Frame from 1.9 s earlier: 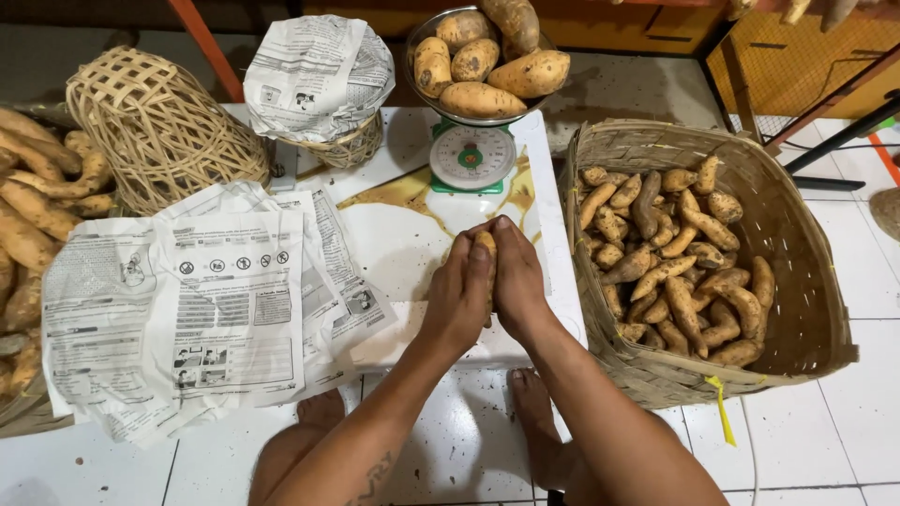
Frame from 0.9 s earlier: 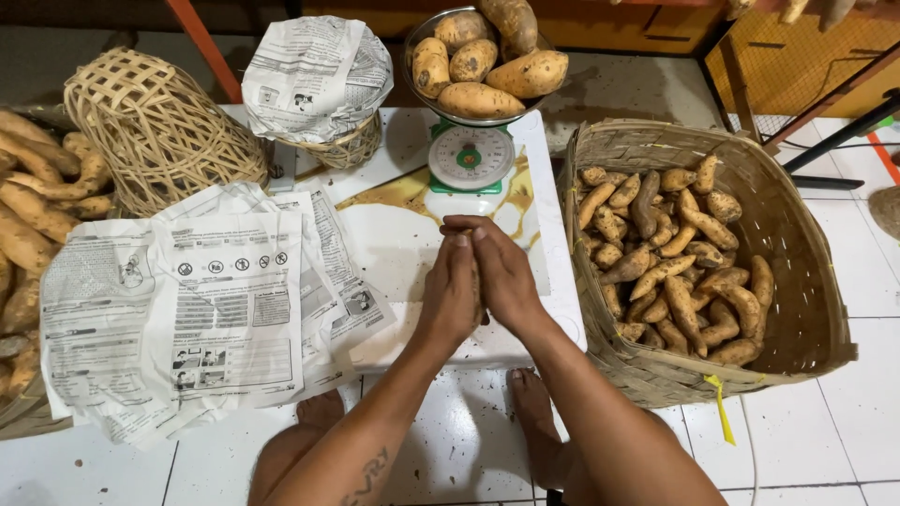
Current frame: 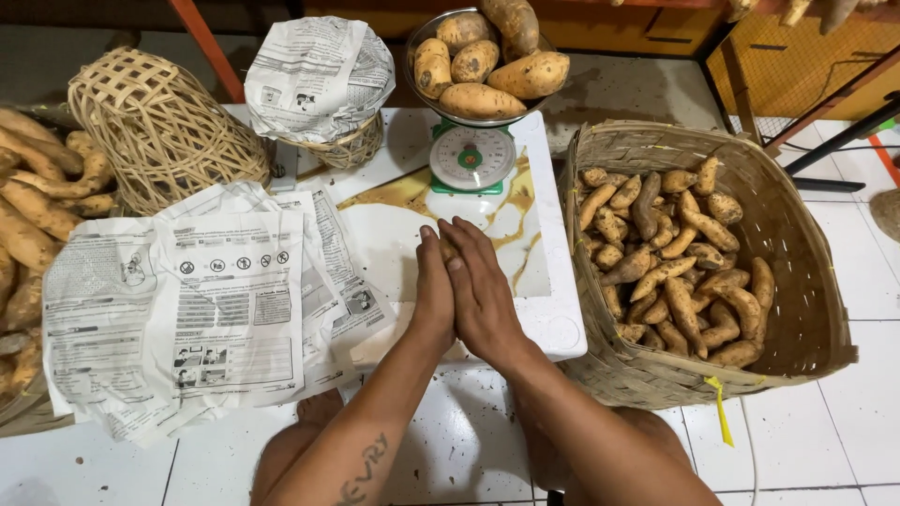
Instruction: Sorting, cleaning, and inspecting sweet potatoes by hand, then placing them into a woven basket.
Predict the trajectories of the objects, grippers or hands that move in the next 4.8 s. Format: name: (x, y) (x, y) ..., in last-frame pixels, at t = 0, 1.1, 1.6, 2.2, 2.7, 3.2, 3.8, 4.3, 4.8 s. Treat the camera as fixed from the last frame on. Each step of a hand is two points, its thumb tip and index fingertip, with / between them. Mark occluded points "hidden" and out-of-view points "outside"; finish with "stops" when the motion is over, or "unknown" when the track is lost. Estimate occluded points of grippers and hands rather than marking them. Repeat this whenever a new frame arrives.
curved yellow sweet potato: (450, 260) (498, 272) (506, 277) (494, 276) (499, 300) (488, 263) (496, 245) (489, 228) (487, 238)
left hand: (445, 232)/(450, 242) (511, 259)/(497, 258) (526, 265)/(528, 294) (511, 295)/(489, 272) (520, 276)/(528, 288) (504, 232)/(498, 246) (470, 226)/(490, 260) (483, 240)/(465, 227) (469, 228)/(463, 216)
right hand: (458, 258)/(442, 222) (511, 218)/(490, 221) (515, 214)/(501, 213) (507, 221)/(491, 223) (505, 226)/(496, 227) (501, 240)/(497, 199) (498, 238)/(508, 198) (512, 223)/(523, 193) (484, 249)/(490, 213)

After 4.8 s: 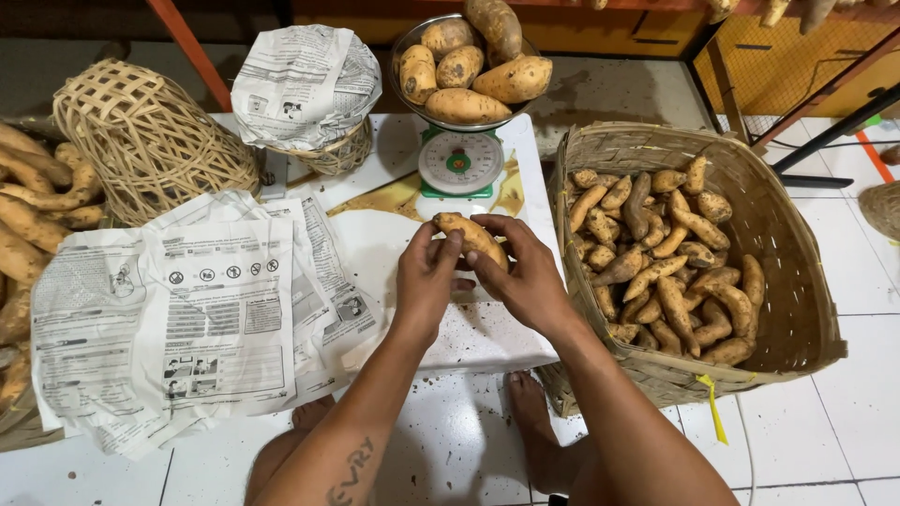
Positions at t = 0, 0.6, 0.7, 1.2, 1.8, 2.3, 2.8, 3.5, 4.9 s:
curved yellow sweet potato: (475, 242) (479, 239) (474, 235) (495, 229) (447, 217) (462, 198) (492, 179) outside (507, 12)
thick brownish sweet potato: (494, 27) (494, 27) (494, 27) (494, 27) (494, 27) (494, 27) (494, 27) (502, 36) outside
left hand: (457, 232)/(452, 220) (474, 239)/(461, 218) (469, 233)/(457, 215) (501, 251)/(485, 210) (432, 208)/(435, 205) (475, 181)/(456, 164) (468, 138)/(461, 106) (453, 45)/outside (442, 23)/outside
right hand: (473, 253)/(477, 217) (489, 255)/(475, 218) (479, 265)/(471, 208) (506, 219)/(496, 198) (454, 247)/(442, 194) (475, 237)/(469, 181) (502, 215)/(514, 148) (546, 2)/outside (511, 23)/outside

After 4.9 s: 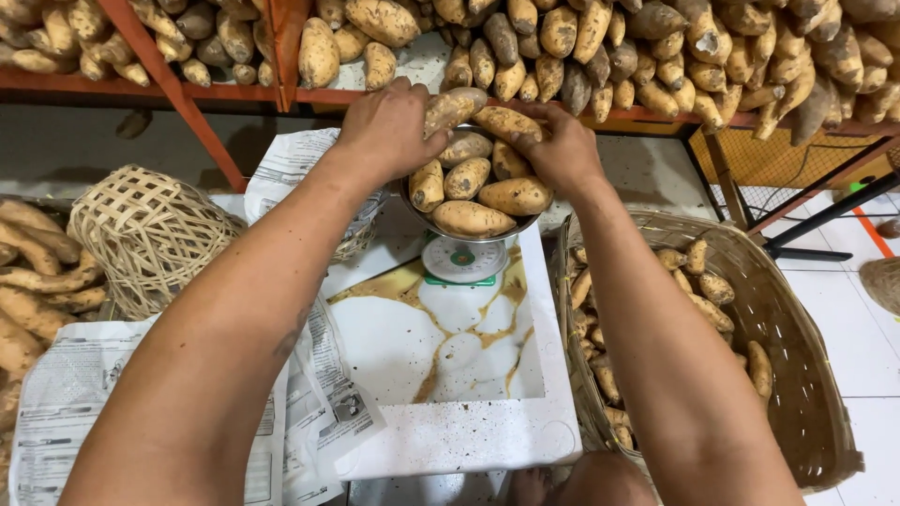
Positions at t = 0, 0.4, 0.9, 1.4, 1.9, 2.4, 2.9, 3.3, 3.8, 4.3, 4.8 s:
thick brownish sweet potato: (446, 111) (461, 120) (436, 122) (430, 122) (457, 120) (449, 120) (411, 140) (415, 137) (421, 137) (428, 134) (429, 146)
left hand: (451, 136)/(421, 110) (457, 145)/(439, 109) (449, 135)/(414, 148) (442, 144)/(413, 145) (472, 142)/(438, 119) (462, 145)/(430, 125) (438, 153)/(403, 144) (433, 143)/(411, 137) (437, 120)/(408, 133) (431, 110)/(403, 104) (526, 133)/(510, 86)
right hand: (516, 138)/(518, 110) (517, 137)/(523, 121) (518, 138)/(526, 120) (503, 143)/(516, 123) (515, 134)/(525, 121) (513, 127)/(523, 117) (512, 131)/(523, 117) (504, 139)/(518, 118) (505, 134)/(523, 117) (511, 128)/(528, 98) (579, 166)/(590, 116)

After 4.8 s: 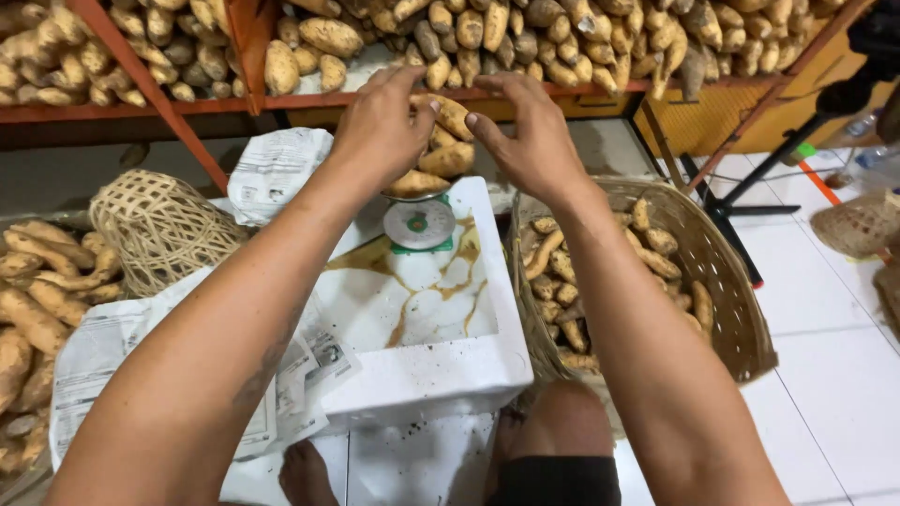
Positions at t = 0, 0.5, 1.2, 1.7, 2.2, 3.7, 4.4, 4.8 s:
tapered dirt-covered sweet potato: hidden hidden hidden (581, 309) (581, 309) (569, 298) (551, 316) (548, 307)
left hand: (432, 99)/(420, 67) (558, 294)/(564, 273) (568, 321)/(567, 309) (549, 269)/(544, 270) (536, 260)/(530, 268) (537, 290)/(541, 291) (540, 294)/(538, 297) (532, 282)/(525, 283)
right hand: (470, 116)/(479, 81) (554, 294)/(552, 268) (584, 307)/(584, 294) (579, 264)/(576, 255) (574, 266)/(569, 261) (573, 299)/(579, 306) (571, 343)/(572, 342) (559, 394)/(555, 377)

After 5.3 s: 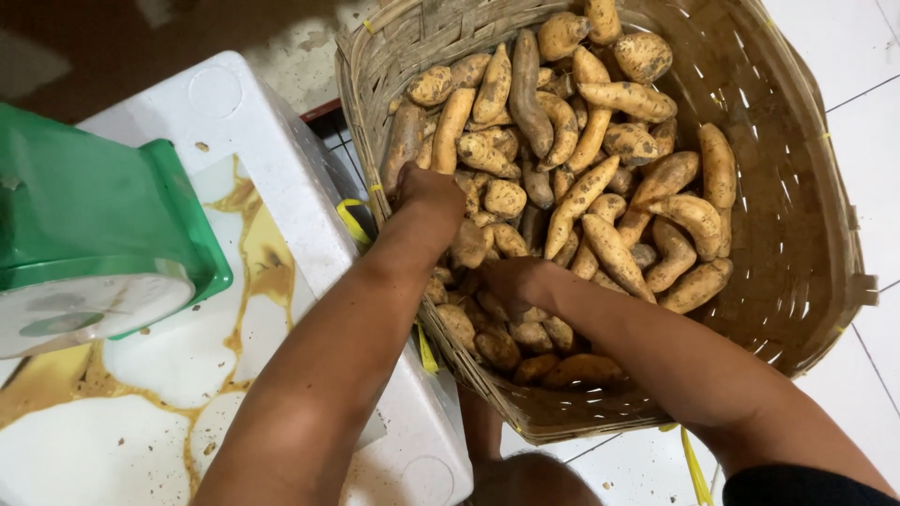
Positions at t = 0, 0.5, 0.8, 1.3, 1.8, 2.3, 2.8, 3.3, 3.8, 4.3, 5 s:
tapered dirt-covered sweet potato: (467, 239) (496, 198) (479, 204) outside outside outside outside outside outside outside outside
left hand: (447, 203)/(441, 197) (479, 208)/(473, 198) (468, 182)/(449, 147) outside/(199, 439) outside outside outside outside outside outside outside
right hand: (515, 328)/(499, 289) (502, 247)/(495, 178) (480, 253)/(461, 176) outside/(230, 468) outside outside outside outside outside (171, 500)/outside outside

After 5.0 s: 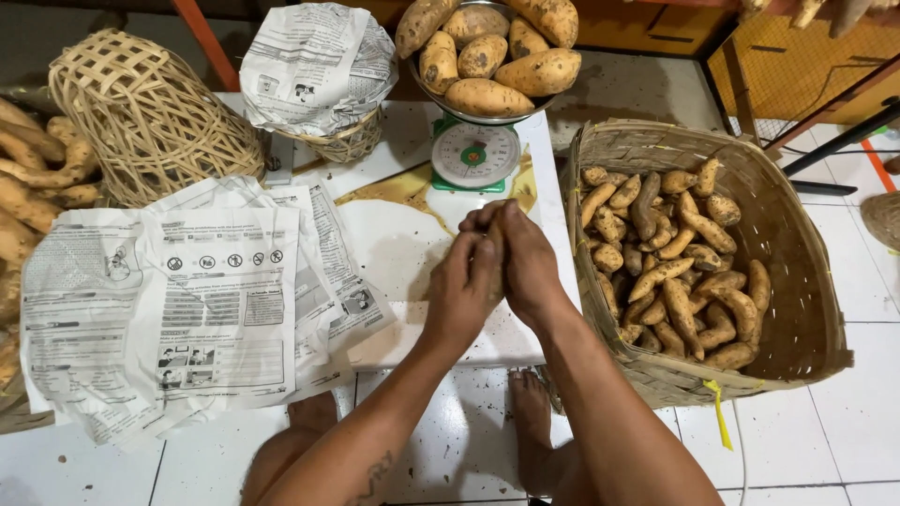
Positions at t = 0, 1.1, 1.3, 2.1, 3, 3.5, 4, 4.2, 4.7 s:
tapered dirt-covered sweet potato: (495, 253) (493, 246) (490, 264) (492, 258) (490, 262) (485, 260) (487, 257) (470, 244) (470, 237)
left hand: (486, 238)/(495, 243) (511, 242)/(512, 234) (499, 239)/(506, 240) (494, 232)/(502, 241) (485, 235)/(490, 242) (478, 232)/(487, 240) (482, 230)/(489, 240) (445, 218)/(474, 232) (450, 226)/(466, 235)
right hand: (514, 204)/(480, 222) (493, 221)/(482, 194) (489, 222)/(471, 208) (507, 209)/(471, 228) (489, 222)/(462, 226) (495, 214)/(465, 224) (500, 212)/(466, 224) (463, 233)/(464, 208) (471, 231)/(468, 211)

